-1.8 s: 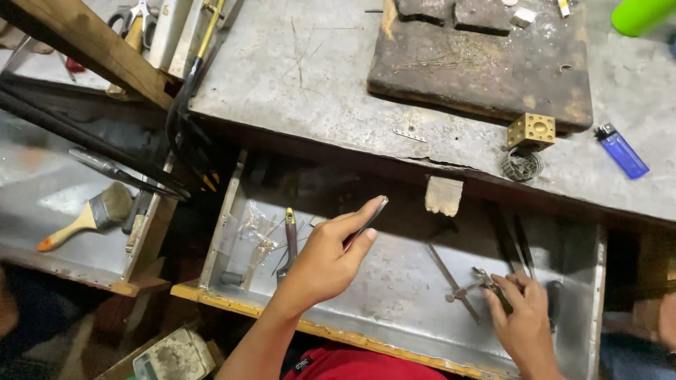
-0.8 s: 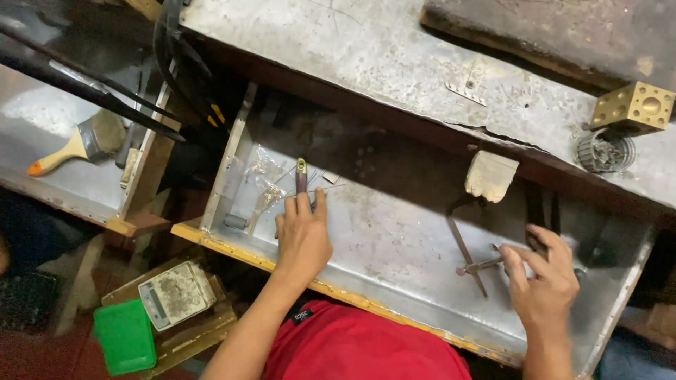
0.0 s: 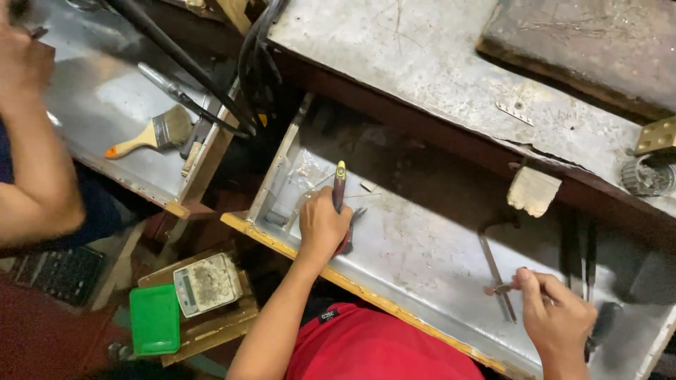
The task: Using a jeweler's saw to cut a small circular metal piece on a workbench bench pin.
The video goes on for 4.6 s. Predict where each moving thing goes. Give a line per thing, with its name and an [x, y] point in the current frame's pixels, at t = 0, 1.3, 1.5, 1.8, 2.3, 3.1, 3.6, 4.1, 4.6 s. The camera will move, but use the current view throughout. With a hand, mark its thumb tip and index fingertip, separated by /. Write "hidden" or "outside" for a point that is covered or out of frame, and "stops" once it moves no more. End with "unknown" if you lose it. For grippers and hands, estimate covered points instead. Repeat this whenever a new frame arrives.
paintbrush with dark maroon handle: [339, 206] [432, 220] [471, 264] [479, 276] [615, 280] [566, 267] [571, 304] stops
small clear plastic bag: [294, 188] [294, 188] [294, 188] [294, 188] [294, 188] [294, 188] [292, 204] [467, 171] [462, 202]
left hand: [339, 208]/[333, 205] [457, 221]/[453, 217] [488, 284]/[481, 276] [492, 287]/[493, 268] [391, 252]/[383, 260] [284, 207]/[241, 192] [305, 207]/[306, 206] [447, 181]/[446, 174] [454, 203]/[447, 193]
right hand: [528, 268]/[526, 271] [539, 287]/[483, 255] [456, 294]/[454, 253] [487, 287]/[481, 283] [599, 264]/[584, 253] [562, 274]/[565, 282] [432, 266]/[435, 266] [421, 257]/[424, 258] [463, 246]/[460, 244]

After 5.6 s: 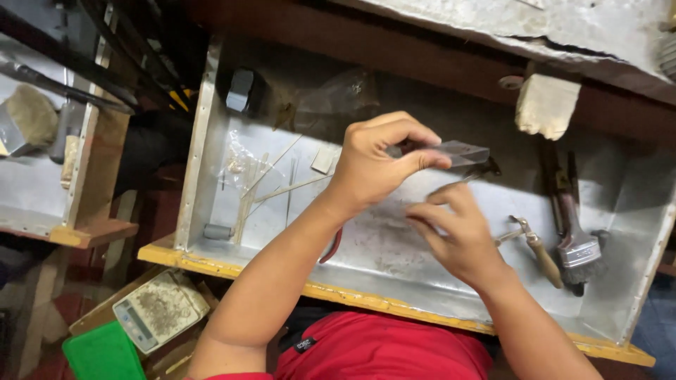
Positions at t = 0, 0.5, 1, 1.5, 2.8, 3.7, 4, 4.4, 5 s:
small clear plastic bag: [456, 154] [452, 139] [449, 138] [447, 141] [456, 171] [454, 143] [456, 149] [458, 163] [458, 167]
left hand: [449, 157]/[440, 144] [442, 146]/[430, 133] [441, 148]/[429, 135] [443, 147]/[431, 134] [461, 174]/[452, 161] [441, 150]/[432, 137] [443, 154]/[435, 140] [454, 166]/[447, 153] [458, 171]/[448, 160]
right hand: [416, 210]/[415, 202] [372, 213]/[378, 217] [385, 210]/[395, 205] [375, 218]/[384, 220] [509, 177]/[495, 167] [378, 211]/[387, 207] [436, 179]/[430, 173] [503, 180]/[500, 176] [542, 190]/[517, 179]

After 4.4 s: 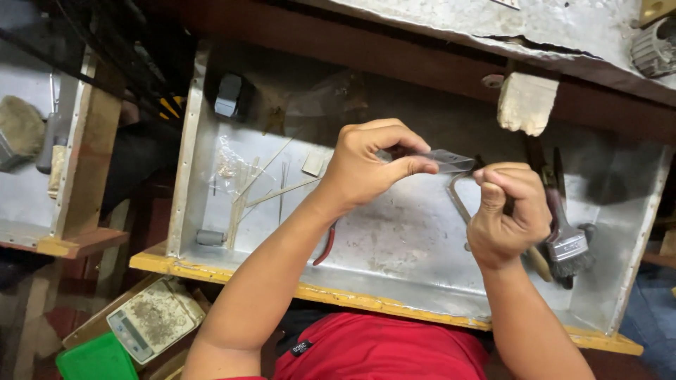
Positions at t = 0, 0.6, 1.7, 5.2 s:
small clear plastic bag: [446, 161] [446, 166] [437, 145] [386, 103]
left hand: [438, 164]/[431, 152] [442, 169]/[431, 159] [427, 150]/[417, 136] [367, 95]/[365, 91]
right hand: [487, 177]/[484, 173] [523, 185]/[500, 175] [383, 216]/[382, 208] [526, 292]/[527, 280]

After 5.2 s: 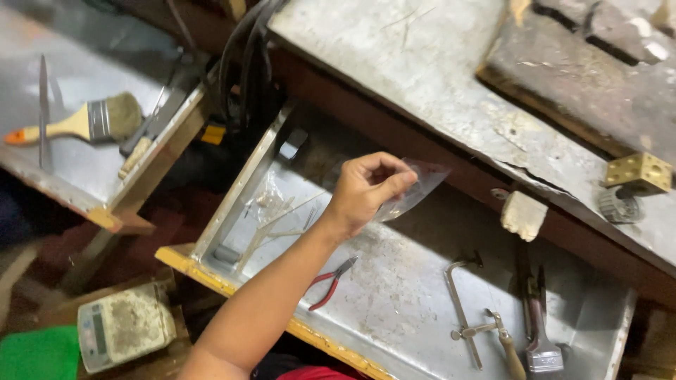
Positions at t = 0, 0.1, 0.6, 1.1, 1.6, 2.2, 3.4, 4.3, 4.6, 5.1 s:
jeweler's saw with wooden handle: [473, 329] [473, 329] [473, 329] [473, 329] [468, 329] [487, 350] [631, 336] [572, 331] [600, 341] [600, 343]
red-handled pliers: [332, 282] [332, 282] [332, 282] [332, 282] [332, 282] [332, 282] [332, 282] [338, 264] [324, 275] [412, 289]
small clear plastic bag: [414, 188] [406, 191] [267, 173] [248, 218] stops
small perforated metal strip: [509, 140] [509, 140] [509, 140] [509, 140] [509, 140] [539, 162] [512, 254] [503, 261] [516, 258] [501, 260]
left hand: [416, 177]/[413, 174] [412, 178]/[412, 178] [317, 172]/[316, 160] [485, 367]/[464, 317] [503, 209]/[498, 201] [536, 170]/[529, 174] [540, 261]/[527, 231] [367, 262]/[349, 264] [327, 278]/[324, 282] [438, 290]/[446, 243]
right hand: [511, 375]/[511, 366] [460, 368]/[463, 361] [424, 287]/[427, 297] [419, 360]/[420, 333] [486, 339]/[505, 314] [498, 342]/[504, 340] [516, 275]/[505, 282] [506, 281]/[505, 281] [520, 279]/[517, 279] [507, 281]/[500, 282]

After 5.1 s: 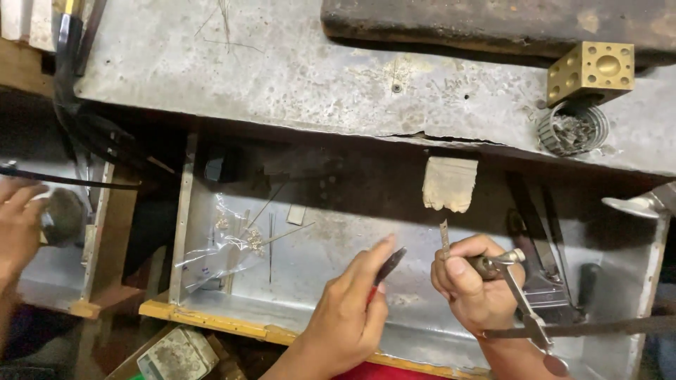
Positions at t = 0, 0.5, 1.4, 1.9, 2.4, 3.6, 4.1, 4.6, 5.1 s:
jeweler's saw with wooden handle: [570, 311] [568, 304] [560, 283] [460, 251] [464, 255] [465, 272] [455, 265] [468, 278] [452, 263]
red-handled pliers: [378, 280] [418, 263] hidden hidden hidden hidden hidden hidden hidden
small perforated metal strip: [445, 235] [445, 233] [438, 215] [426, 187] stops
left hand: [383, 290]/[378, 236] [393, 274]/[424, 243] [407, 274]/[429, 218] [393, 252]/[421, 200] [393, 243]/[421, 198] [389, 248]/[422, 199] [385, 243]/[423, 204] [382, 243]/[425, 202] [388, 241]/[423, 202]
right hand: [452, 262]/[448, 261] [452, 256]/[448, 260] [445, 250]/[454, 267] [411, 225]/[426, 243] [410, 221]/[422, 235] [413, 218]/[435, 229] [409, 220]/[426, 234] [449, 222]/[446, 223] [415, 209]/[435, 224]

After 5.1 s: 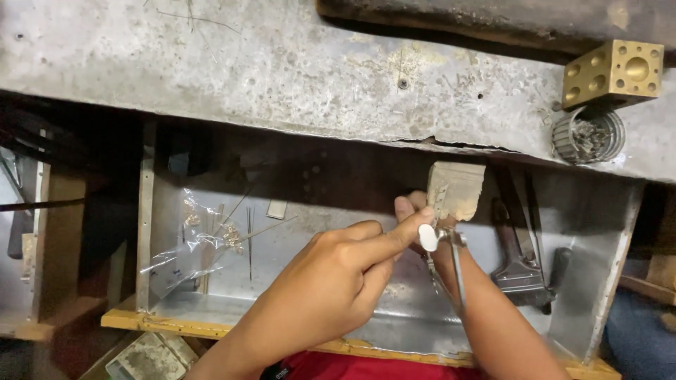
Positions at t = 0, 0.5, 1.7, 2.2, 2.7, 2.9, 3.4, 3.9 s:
jeweler's saw with wooden handle: [446, 262] [442, 259] [455, 262] [458, 265] [459, 265] [462, 269] [453, 257] [466, 271]
left hand: [391, 256]/[433, 215] [388, 260]/[433, 214] [393, 272]/[429, 218] [382, 268]/[418, 220] [379, 266]/[427, 215] [374, 265]/[418, 220] [377, 262]/[421, 217] [378, 264]/[425, 213]
right hand: [404, 201]/[423, 216] [397, 205]/[417, 220] [404, 197]/[430, 229] [407, 197]/[425, 221] [422, 208]/[425, 229] [426, 205]/[415, 220] [403, 197]/[423, 222] [414, 201]/[428, 217]

